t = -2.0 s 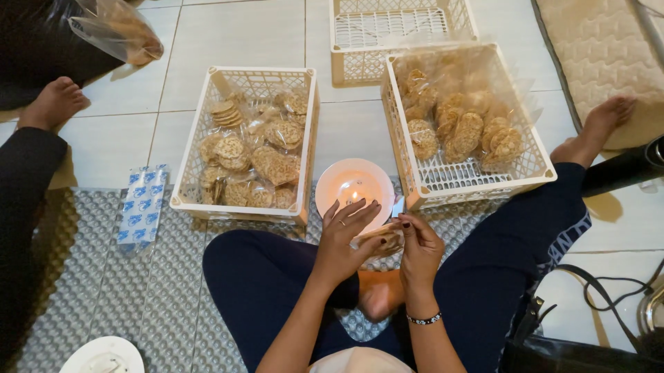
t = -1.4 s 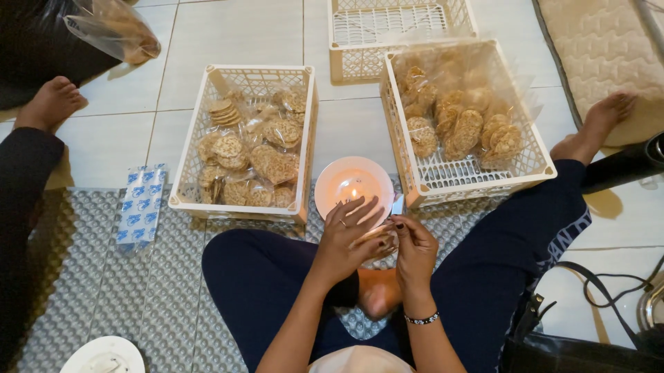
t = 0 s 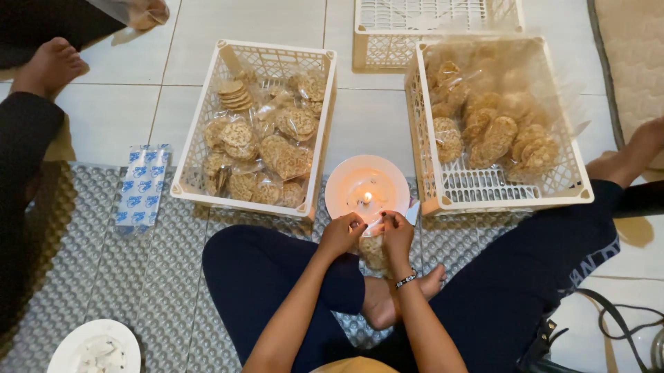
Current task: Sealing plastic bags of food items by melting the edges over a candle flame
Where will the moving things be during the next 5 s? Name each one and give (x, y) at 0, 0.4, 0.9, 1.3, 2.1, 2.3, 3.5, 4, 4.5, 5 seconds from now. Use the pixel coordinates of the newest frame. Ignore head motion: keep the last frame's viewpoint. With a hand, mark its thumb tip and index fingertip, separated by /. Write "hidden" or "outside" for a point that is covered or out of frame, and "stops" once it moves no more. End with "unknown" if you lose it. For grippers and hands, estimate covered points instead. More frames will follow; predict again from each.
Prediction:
clear plastic bag of round crackers: (372, 248) (374, 237) (383, 234) (390, 229) (390, 232) (391, 231) (371, 236) (362, 238) (362, 239) (368, 238)
left hand: (365, 224)/(362, 225) (364, 211)/(362, 212) (360, 211)/(358, 212) (365, 214)/(360, 204) (369, 210)/(351, 202) (370, 209)/(352, 201) (347, 218)/(332, 214) (337, 224)/(330, 219) (339, 219)/(338, 217) (345, 214)/(344, 212)
right hand: (384, 214)/(381, 212) (385, 205)/(382, 202) (394, 196)/(390, 194) (404, 194)/(400, 193) (409, 200)/(406, 198) (410, 201)/(407, 198) (386, 200)/(390, 197) (376, 207)/(382, 198) (377, 210)/(385, 199) (384, 208)/(392, 196)

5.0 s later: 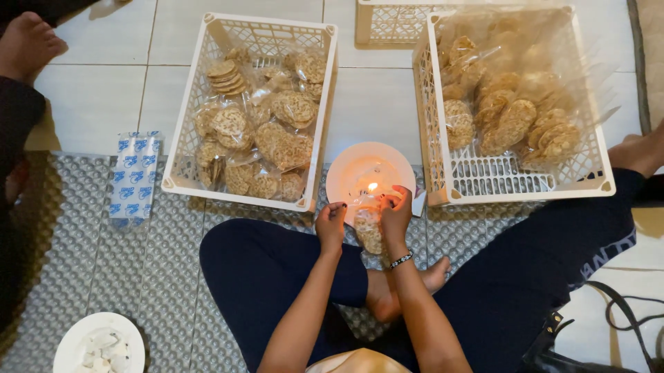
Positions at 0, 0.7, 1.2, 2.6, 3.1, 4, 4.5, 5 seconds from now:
clear plastic bag of round crackers: (368, 230) (373, 226) (369, 237) (369, 242) (370, 243) (376, 257) (379, 249) (377, 251)
left hand: (345, 205)/(343, 203) (351, 200)/(349, 198) (354, 213)/(349, 207) (363, 241)/(364, 227) (372, 243)/(365, 227) (377, 247)/(375, 246) (373, 247)/(373, 245) (380, 250)/(381, 244)
right hand: (385, 200)/(394, 187) (393, 196)/(402, 186) (391, 214)/(393, 208) (384, 232)/(384, 228) (384, 234)/(384, 231) (392, 240)/(387, 242) (402, 243)/(395, 242) (391, 242)/(389, 243)

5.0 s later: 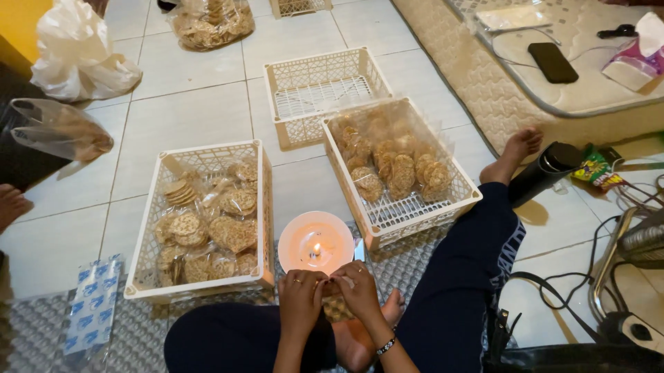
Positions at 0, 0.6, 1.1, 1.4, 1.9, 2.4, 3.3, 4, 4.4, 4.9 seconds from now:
clear plastic bag of round crackers: (332, 294) (341, 296) (341, 301) (356, 289) (336, 308) (221, 236) (216, 177) stops
clear plastic bag of round crackers: (402, 176) (402, 176) (402, 176) (402, 176) (402, 176) (402, 176) (401, 174) (393, 187) (368, 245) (345, 313)
left hand: (325, 283)/(325, 278) (317, 283)/(315, 283) (315, 292)/(305, 294) (279, 294)/(277, 298) (325, 308)/(321, 292) (231, 249)/(206, 239) (216, 263)/(211, 250) (214, 263)/(209, 251) (279, 270)/(272, 253) (325, 304)/(325, 301)
right hand: (334, 275)/(333, 277) (346, 273)/(347, 276) (345, 279)/(353, 280) (367, 270)/(369, 272) (359, 274)/(360, 281) (371, 253)/(364, 256) (378, 190)/(388, 172) (401, 182)/(407, 178) (382, 234)/(395, 213) (366, 296)/(354, 293)

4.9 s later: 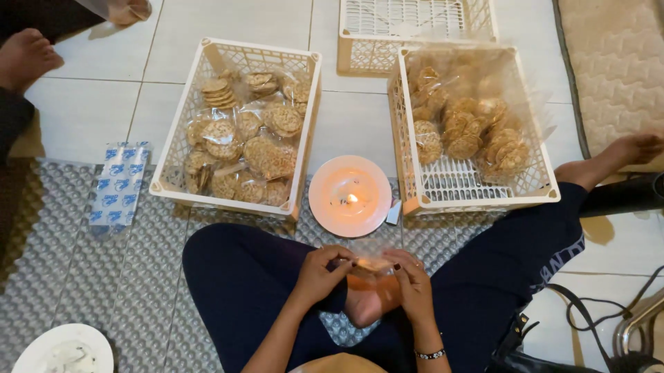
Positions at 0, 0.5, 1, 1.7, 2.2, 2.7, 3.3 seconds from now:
clear plastic bag of round crackers: (367, 271) (368, 284) (367, 298) (378, 277) stops
left hand: (352, 260)/(354, 257) (356, 271)/(354, 270) (368, 283)/(371, 276) (358, 271)/(358, 270) (353, 267)/(352, 264) (349, 265)/(347, 263) (346, 265)/(346, 265)
right hand: (396, 264)/(384, 257) (362, 278)/(371, 260) (375, 277)/(373, 277) (388, 273)/(401, 239) (404, 262)/(397, 260) (406, 269)/(394, 267) (409, 266)/(405, 264)

